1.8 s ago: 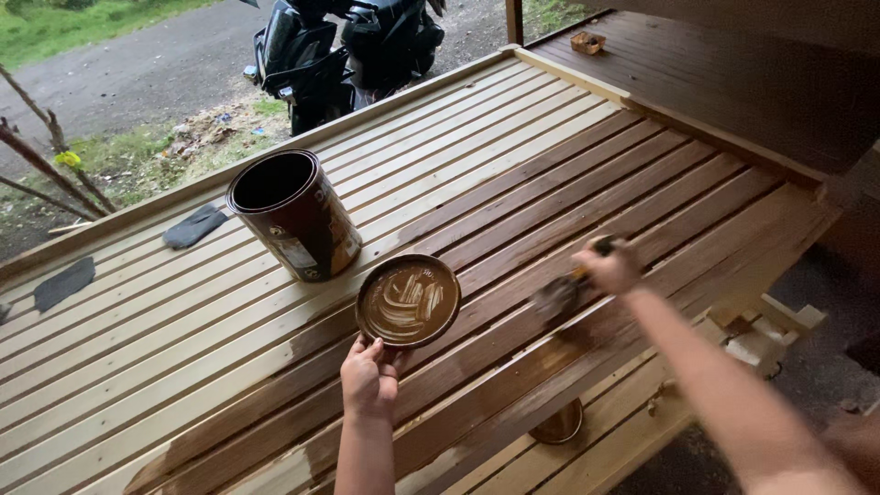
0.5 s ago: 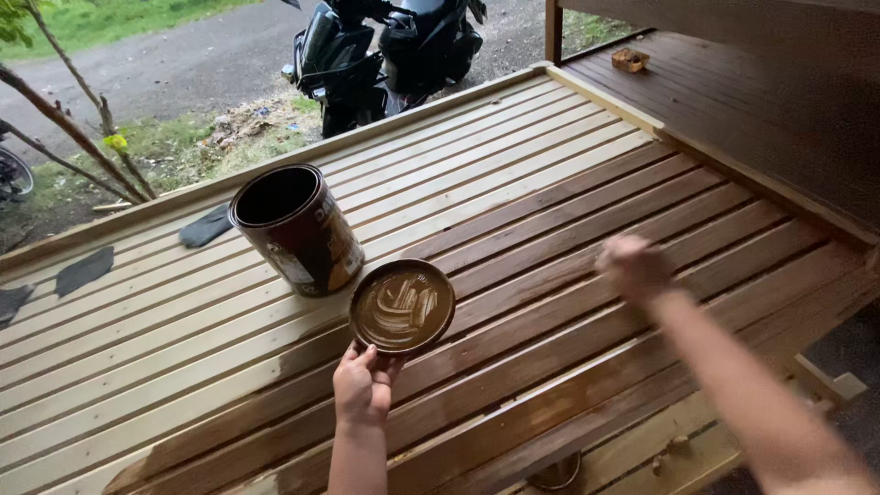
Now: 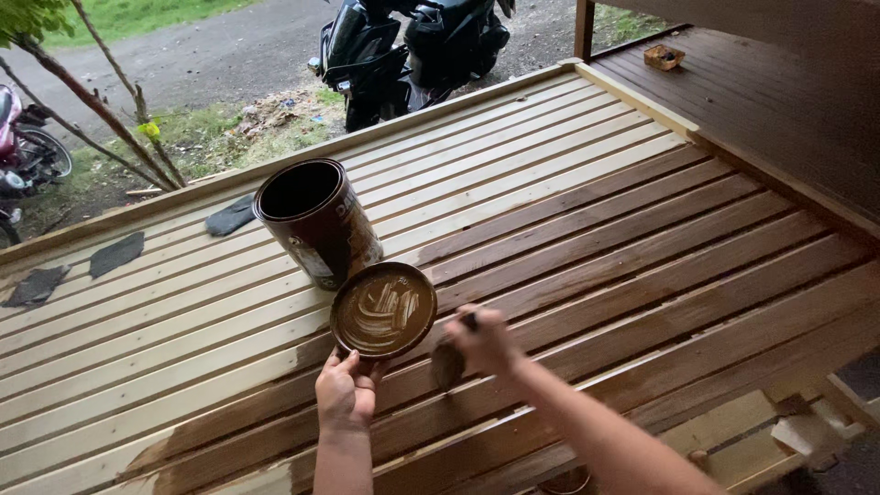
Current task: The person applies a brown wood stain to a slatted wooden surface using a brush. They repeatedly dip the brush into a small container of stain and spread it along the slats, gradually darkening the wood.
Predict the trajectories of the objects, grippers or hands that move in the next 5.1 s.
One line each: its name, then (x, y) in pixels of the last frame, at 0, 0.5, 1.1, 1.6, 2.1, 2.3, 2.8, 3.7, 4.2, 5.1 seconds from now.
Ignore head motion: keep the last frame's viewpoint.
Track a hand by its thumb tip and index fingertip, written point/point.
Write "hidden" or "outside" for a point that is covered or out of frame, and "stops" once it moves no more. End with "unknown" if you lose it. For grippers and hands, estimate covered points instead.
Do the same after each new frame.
round paint can lid: (384, 311) (405, 300) (342, 326) (346, 315) (428, 292) (417, 293) (414, 292) (377, 296) (364, 304) (396, 279)
paintbrush with black handle: (455, 349) (680, 258) (399, 394) (524, 297) (581, 273) (482, 311) (632, 237) (519, 230) (428, 259) (486, 234)
left hand: (352, 353)/(349, 331) (370, 336)/(375, 317) (309, 367)/(309, 352) (314, 353)/(312, 336) (400, 330)/(397, 311) (391, 332)/(388, 312) (385, 329)/(384, 311) (351, 335)/(346, 321) (338, 345)/(332, 329) (372, 317)/(367, 300)
right hand: (445, 324)/(458, 337) (683, 229)/(692, 242) (391, 394)/(393, 394) (527, 266)/(534, 278) (558, 252)/(573, 266) (480, 296)/(489, 303) (632, 209)/(638, 218) (514, 212)/(524, 219) (423, 244)/(429, 252) (481, 222)/(486, 227)

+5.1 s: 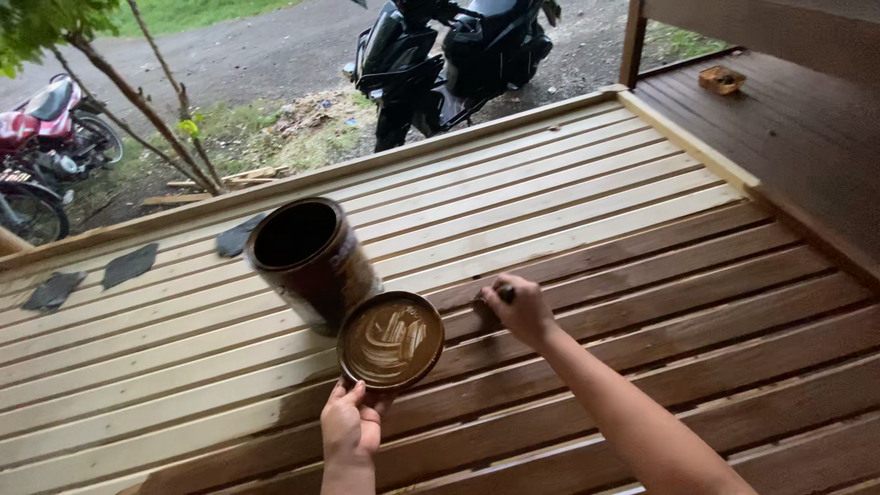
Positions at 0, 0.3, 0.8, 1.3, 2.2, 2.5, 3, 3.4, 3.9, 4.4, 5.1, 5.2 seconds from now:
round paint can lid: (390, 340) (439, 326) (506, 298) (541, 278) (555, 273) (558, 271) (543, 286) (546, 300) (542, 300) (608, 303) (601, 351) (606, 354)
paintbrush with black handle: (494, 300) (630, 266) (644, 271) (769, 232) (766, 233) (810, 233) (696, 303) (811, 289) (671, 335) outside (837, 367) outside
left hand: (359, 383)/(357, 361) (410, 367)/(408, 347) (475, 329)/(474, 310) (510, 306)/(508, 289) (524, 299)/(525, 285) (527, 300)/(524, 285) (510, 320)/(509, 298) (507, 334)/(509, 311) (502, 334)/(504, 311) (573, 340)/(570, 317) (565, 395)/(559, 365) (571, 403)/(564, 373)
right hand: (489, 287)/(495, 291) (634, 239)/(642, 247) (621, 264)/(632, 264) (774, 202)/(785, 207) (776, 198)/(789, 214) (796, 204)/(800, 209) (699, 281)/(699, 295) (806, 268)/(813, 276) (666, 305)/(673, 323) outside (847, 330)/(855, 355) outside

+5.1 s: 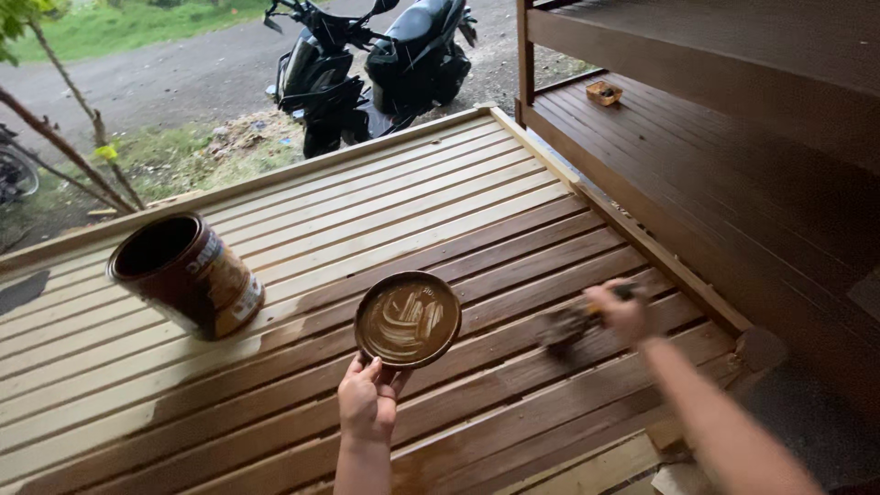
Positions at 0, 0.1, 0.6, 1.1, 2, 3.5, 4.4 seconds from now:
round paint can lid: (408, 320) (411, 323) (404, 348) (413, 347) (376, 412) (503, 445) (526, 399)
paintbrush with black handle: (586, 315) (636, 302) (554, 378) (623, 345) (505, 415) outside (761, 405)
left hand: (374, 359)/(376, 336) (377, 364)/(379, 342) (368, 392)/(372, 366) (377, 392)/(381, 365) (333, 447)/(341, 419) (459, 463)/(467, 437) (477, 425)/(486, 403)
right hand: (589, 286)/(597, 305) (641, 270)/(644, 283) (540, 359)/(551, 368) (626, 314)/(634, 335) (507, 421)/(510, 413) outside (778, 409)/(778, 410)

